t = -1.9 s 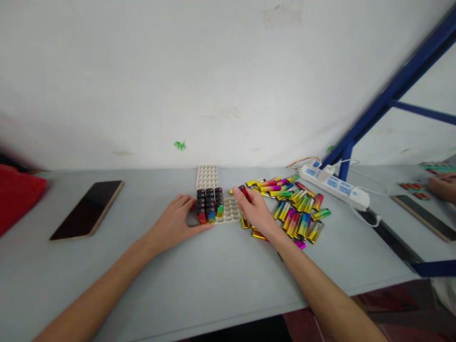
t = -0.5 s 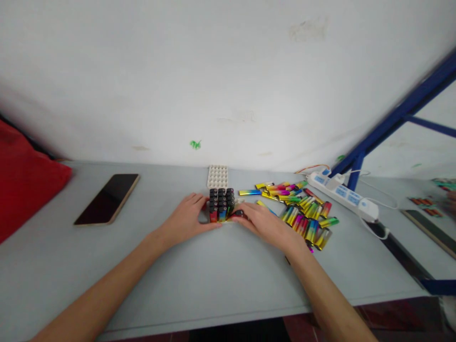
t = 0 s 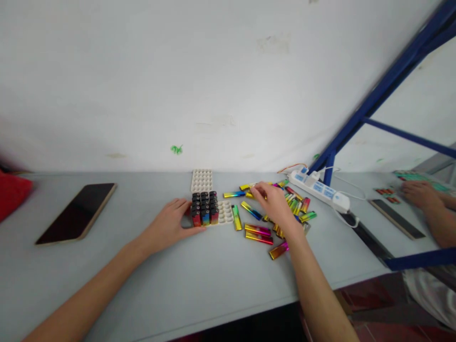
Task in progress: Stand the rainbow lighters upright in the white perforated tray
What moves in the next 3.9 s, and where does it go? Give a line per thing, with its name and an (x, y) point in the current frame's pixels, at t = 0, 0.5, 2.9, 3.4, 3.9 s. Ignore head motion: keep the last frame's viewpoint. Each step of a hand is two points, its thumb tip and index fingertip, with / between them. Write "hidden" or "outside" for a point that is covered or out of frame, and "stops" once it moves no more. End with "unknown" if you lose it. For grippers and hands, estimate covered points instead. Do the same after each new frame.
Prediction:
blue and gold lighter: (252, 210) (248, 206) (230, 200) (220, 202) (220, 203)
right hand: (251, 190)/(251, 196) (247, 208)/(248, 206) (226, 200)/(233, 212) (217, 208)/(222, 211) (246, 203)/(247, 197)

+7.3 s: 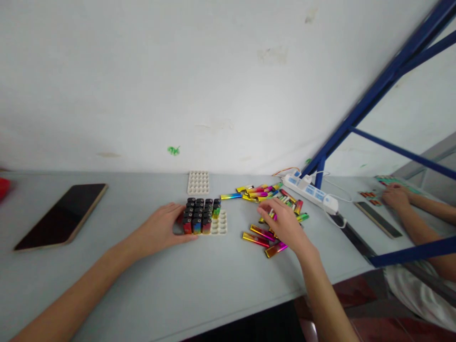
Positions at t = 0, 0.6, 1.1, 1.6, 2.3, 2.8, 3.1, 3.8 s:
red and gold lighter: (261, 233) (251, 224) (235, 198) (243, 197) (238, 199) (225, 209) (221, 210) (219, 209)
left hand: (196, 234)/(187, 223) (195, 236)/(188, 222) (196, 236)/(189, 222) (197, 233)/(193, 215) (197, 233)/(191, 217) (199, 233)/(192, 219) (199, 232)/(191, 218) (198, 232)/(187, 222)
right hand: (258, 208)/(258, 209) (252, 233)/(251, 227) (242, 184)/(236, 186) (237, 184)/(235, 205) (236, 186)/(226, 201) (218, 208)/(221, 210) (212, 212)/(218, 212) (269, 208)/(264, 208)

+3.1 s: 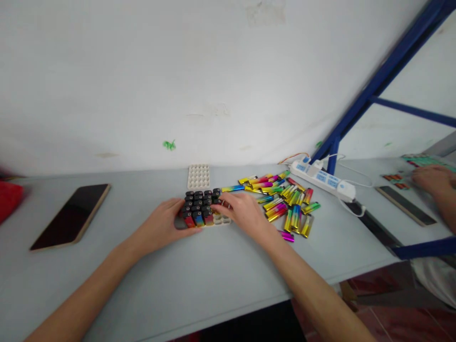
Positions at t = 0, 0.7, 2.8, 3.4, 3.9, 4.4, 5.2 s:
gold and silver lighter: hidden hidden (229, 188) (222, 210) (221, 211) (217, 210) (217, 210)
right hand: (212, 207)/(220, 206) (275, 199)/(268, 199) (235, 181)/(229, 195) (217, 208)/(220, 207) (216, 214)/(222, 214) (265, 173)/(265, 173) (265, 179)/(265, 175)

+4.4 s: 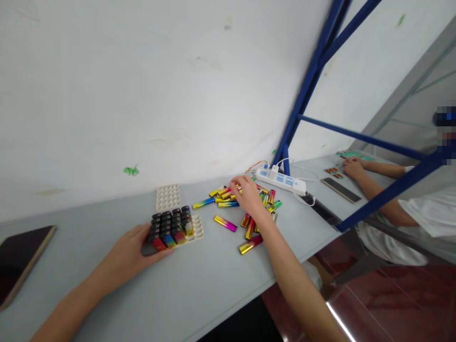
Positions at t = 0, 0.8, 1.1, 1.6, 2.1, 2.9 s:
red and gold lighter: (271, 197) (271, 197) (272, 195) (274, 192) (209, 194) (192, 213)
right hand: (231, 184)/(232, 184) (235, 189)/(235, 185) (255, 183)/(253, 180) (271, 191)/(272, 189) (201, 192)/(209, 204) (191, 213)/(194, 220)

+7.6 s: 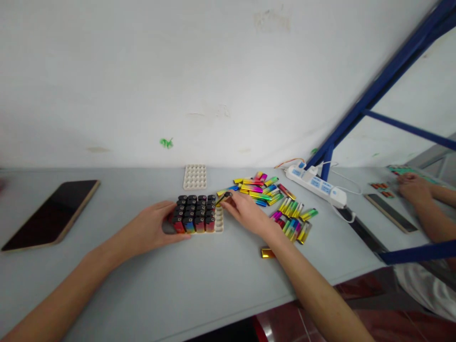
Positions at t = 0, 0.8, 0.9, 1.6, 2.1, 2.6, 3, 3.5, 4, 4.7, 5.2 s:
red and gold lighter: hidden (259, 184) (258, 184) (256, 186) (245, 194) (241, 191) (231, 204) (223, 206) stops
right hand: (221, 202)/(224, 206) (256, 183)/(252, 181) (255, 185)/(252, 184) (256, 171)/(252, 174) (234, 185)/(243, 200) (231, 188)/(237, 200) (224, 199)/(235, 209) (218, 212)/(224, 211) (256, 178)/(257, 170) (278, 181)/(276, 175) (279, 188)/(277, 186)

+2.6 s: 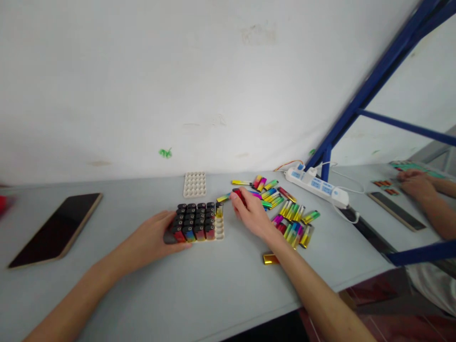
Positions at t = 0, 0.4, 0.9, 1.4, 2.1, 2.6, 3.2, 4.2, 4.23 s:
red and gold lighter: (239, 198) (230, 211) (222, 213) stops
red and gold lighter: hidden hidden hidden hidden hidden (282, 191) (253, 189) (228, 213) (228, 213)
right hand: (230, 195)/(236, 206) (223, 207)/(235, 216) (218, 220)/(224, 218) (256, 183)/(255, 175) (278, 185)/(275, 179) (280, 192)/(277, 190) (248, 179)/(248, 189) (224, 206)/(232, 216) (223, 206)/(233, 217)

